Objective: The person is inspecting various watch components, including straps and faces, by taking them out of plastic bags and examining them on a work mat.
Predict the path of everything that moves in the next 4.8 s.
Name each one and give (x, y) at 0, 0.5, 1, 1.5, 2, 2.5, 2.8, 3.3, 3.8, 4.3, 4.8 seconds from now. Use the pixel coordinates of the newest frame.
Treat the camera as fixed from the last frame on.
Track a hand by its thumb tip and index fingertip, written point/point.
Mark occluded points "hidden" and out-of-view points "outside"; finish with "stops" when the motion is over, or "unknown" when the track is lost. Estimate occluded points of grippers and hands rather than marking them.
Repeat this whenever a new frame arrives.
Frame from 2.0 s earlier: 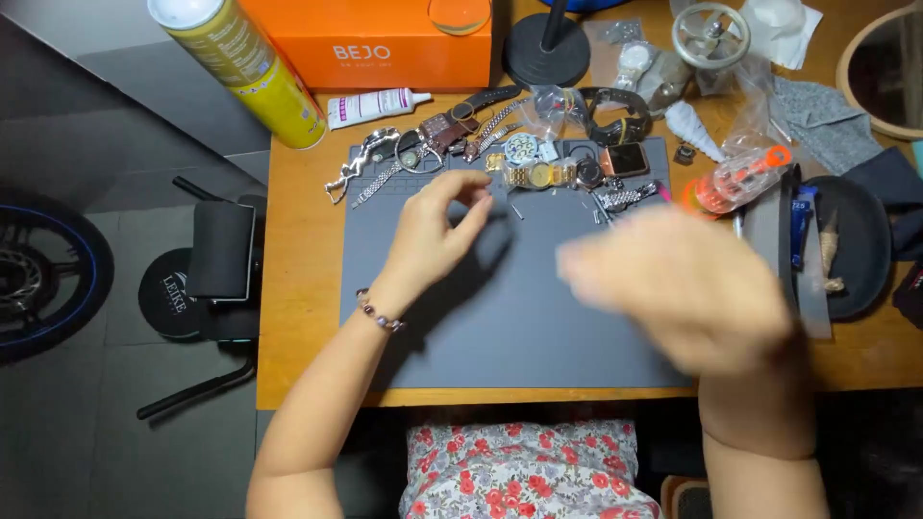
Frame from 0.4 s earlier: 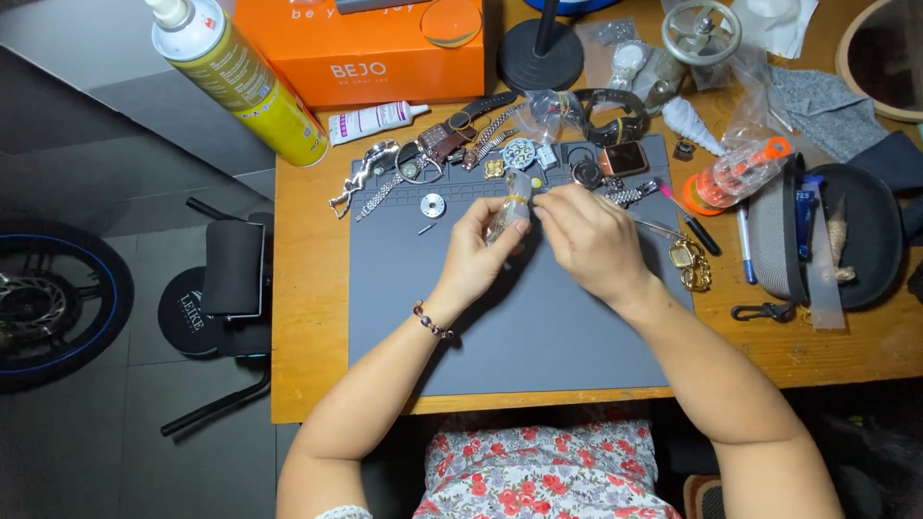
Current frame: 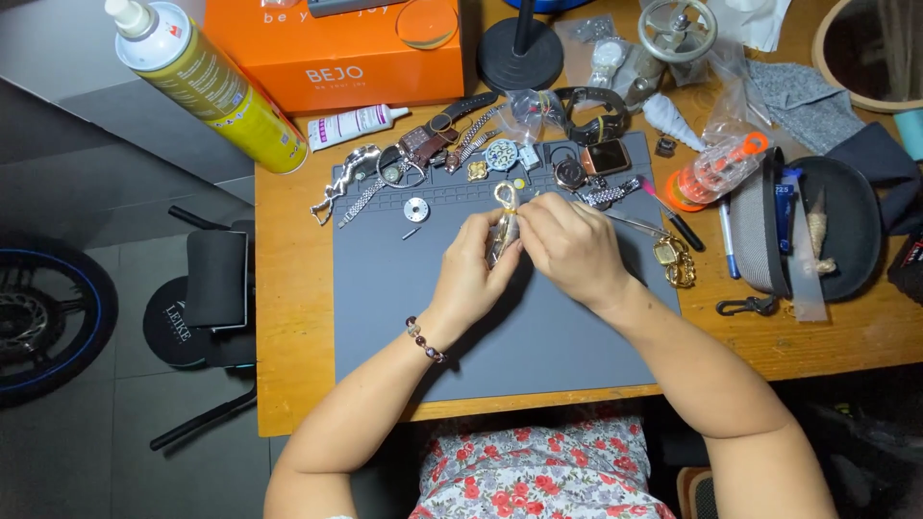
gold metal-band watch: (503, 231) (507, 228) (492, 219) (481, 234) (482, 220) (510, 239) (499, 238) (513, 226) (474, 226) (539, 240) (487, 221)
clear plastic zip bag: (505, 221) (510, 218) (493, 215) (484, 230) (482, 220) (510, 232) (500, 230) (518, 222) (474, 222) (541, 238) (487, 218)
yellow rubber band: (506, 211) (510, 213) (493, 205) (491, 211) (487, 203) (508, 217) (505, 224) (520, 227) (480, 214) (546, 207) (497, 214)
left hand: (518, 244)/(503, 218) (519, 240)/(508, 215) (490, 214)/(502, 204) (474, 200)/(512, 217) (467, 200)/(502, 211) (506, 224)/(513, 209) (496, 221)/(510, 206) (510, 231)/(523, 202) (459, 204)/(490, 205) (513, 240)/(536, 227) (469, 204)/(490, 201)
right hand: (519, 213)/(521, 213) (524, 212)/(528, 225) (525, 208)/(514, 204) (517, 213)/(510, 205) (519, 213)/(513, 206) (519, 218)/(520, 215) (514, 230)/(510, 235) (553, 265)/(533, 216) (505, 240)/(492, 219) (581, 180)/(560, 180) (506, 235)/(503, 218)

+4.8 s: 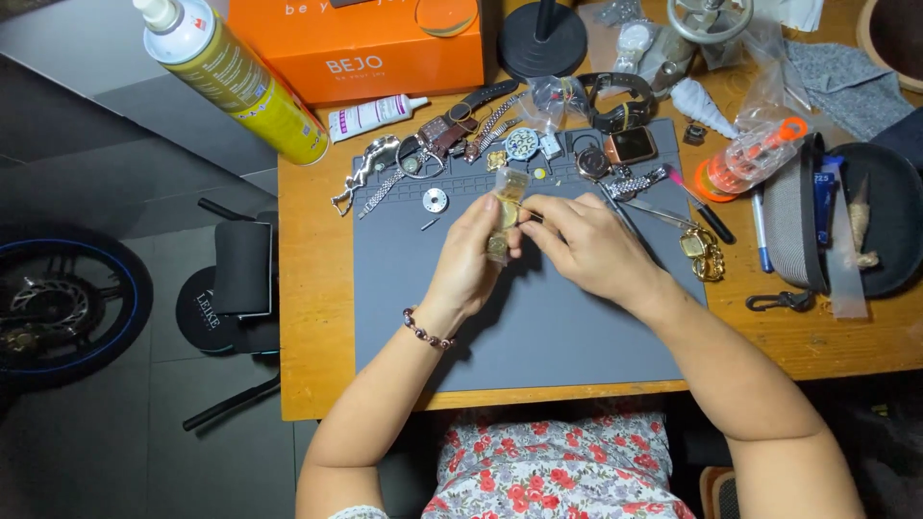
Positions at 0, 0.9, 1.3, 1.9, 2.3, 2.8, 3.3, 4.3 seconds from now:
gold metal-band watch: (506, 213) (504, 209) (512, 222) (461, 196) (459, 196) (464, 197) (477, 201) (522, 221)
clear plastic zip bag: (506, 211) (504, 206) (514, 218) (460, 191) (459, 193) (463, 193) (478, 198) (525, 214)
yellow rubber band: (516, 206) (512, 215) (515, 222) hidden hidden hidden hidden (531, 218)
black round-base stand: (542, 40) (542, 40) (542, 40) (537, 38) (530, 36) stops
left hand: (488, 196)/(510, 193) (485, 193)/(509, 190) (501, 199)/(519, 189) (446, 179)/(461, 165) (444, 179)/(461, 164) (449, 178)/(467, 165) (457, 184)/(482, 174) (521, 206)/(528, 189)
right hand: (526, 228)/(523, 211) (526, 228)/(531, 228) (523, 220)/(515, 217) outside outside outside outside (540, 222)/(538, 225)

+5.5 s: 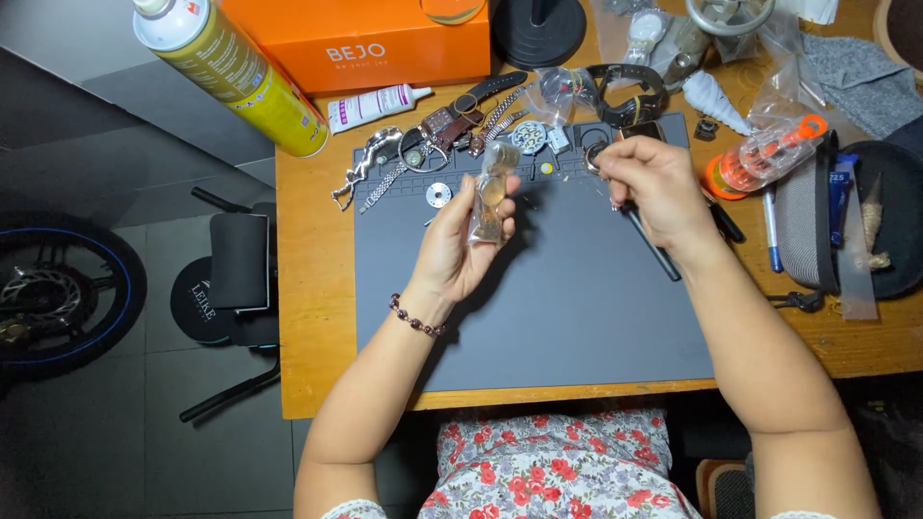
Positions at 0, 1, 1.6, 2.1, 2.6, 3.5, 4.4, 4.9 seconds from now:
gold metal-band watch: (493, 192) (514, 217) (534, 193) (532, 204) (520, 200) (543, 217) (534, 237) (519, 232)
clear plastic zip bag: (493, 189) (534, 199) (572, 166) (568, 168) (555, 170) (585, 178) (557, 256) (566, 240)
yellow rubber band: (596, 161) hidden hidden hidden hidden hidden (692, 138) (692, 138)
left hand: (474, 180)/(505, 172) (536, 229)/(519, 190) (516, 204)/(516, 198) (503, 200)/(504, 183) (483, 187)/(487, 177) (504, 202)/(514, 197) (555, 267)/(557, 306) (575, 291)/(591, 209)
right hand: (613, 154)/(607, 151) (650, 136)/(663, 117) (616, 162)/(626, 125) (634, 149)/(625, 155) (636, 165)/(631, 171) (663, 171)/(652, 175) (563, 280)/(576, 294) (602, 251)/(617, 245)

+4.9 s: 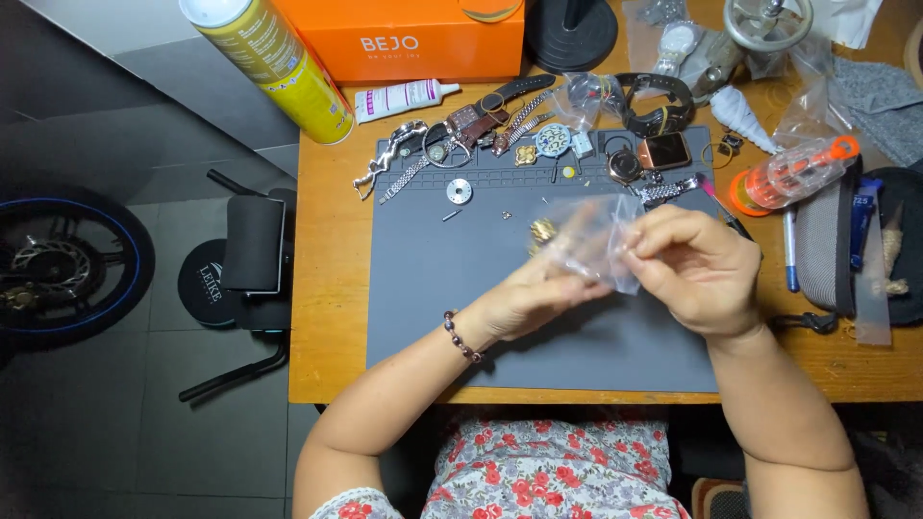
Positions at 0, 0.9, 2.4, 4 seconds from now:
gold metal-band watch: (544, 235) (518, 204) (549, 218) (410, 164)
clear plastic zip bag: (591, 245) (506, 182) (578, 300) (551, 268)
left hand: (596, 297)/(616, 217) (447, 166)/(463, 125) (536, 207)/(553, 204) (395, 143)/(402, 125)
right hand: (626, 259)/(641, 254) (564, 221)/(552, 194) (573, 243)/(574, 228) (534, 309)/(540, 254)

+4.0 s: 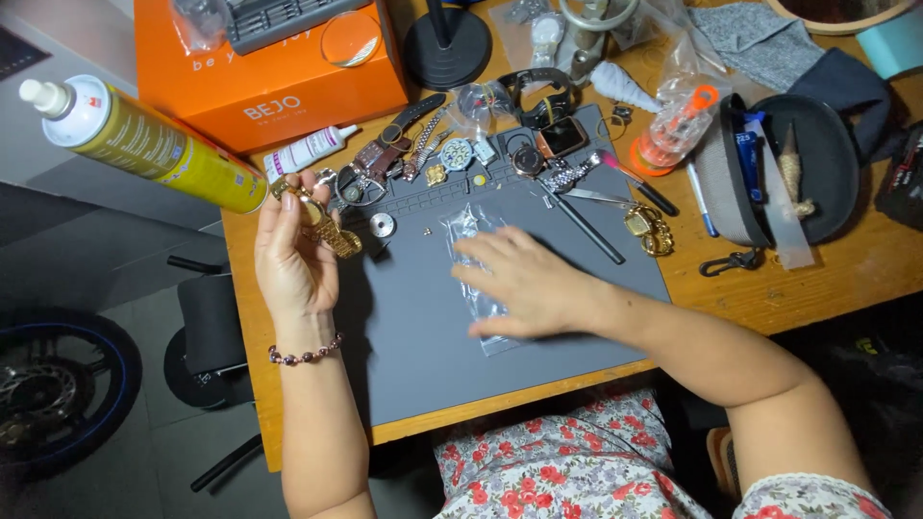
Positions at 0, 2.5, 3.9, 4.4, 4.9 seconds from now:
gold metal-band watch: (310, 213) (340, 239) stops
black-dial steel watch: (288, 202) (288, 202) (480, 244) (469, 231) (473, 221)
left hand: (289, 198)/(293, 179) (338, 229)/(330, 225) (456, 246)/(448, 212) (469, 250)/(488, 231) (479, 246)/(454, 197)
right hand: (473, 318)/(464, 264) (632, 133)/(651, 117) (493, 255)/(476, 228) (494, 212)/(494, 230) (494, 220)/(479, 203)

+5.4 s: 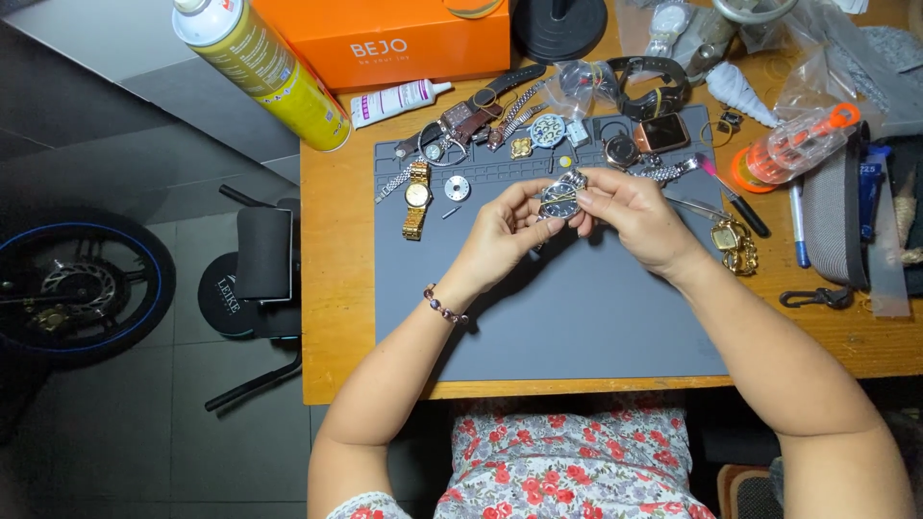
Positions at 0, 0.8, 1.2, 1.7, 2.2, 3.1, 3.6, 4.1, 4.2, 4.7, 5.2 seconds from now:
black-dial steel watch: (558, 200) (559, 202) (559, 203) (561, 214) (561, 213) (563, 217) (544, 186) (550, 191) (554, 193) (553, 180) (554, 179)
left hand: (562, 225)/(555, 183) (557, 220)/(550, 200) (558, 218)/(547, 201) (564, 231)/(554, 213) (564, 230)/(553, 211) (562, 232)/(561, 220) (542, 200)/(547, 184) (525, 205)/(555, 191) (526, 206)/(557, 194) (540, 198)/(557, 203) (536, 199)/(539, 195)
right hand: (578, 193)/(561, 177) (584, 198)/(569, 171) (593, 192)/(580, 184) (590, 207)/(588, 211) (584, 204)/(597, 208) (582, 202)/(592, 215) (593, 182)/(589, 176) (566, 221)/(554, 173) (567, 217)/(556, 176) (605, 189)/(590, 177) (595, 197)/(582, 179)

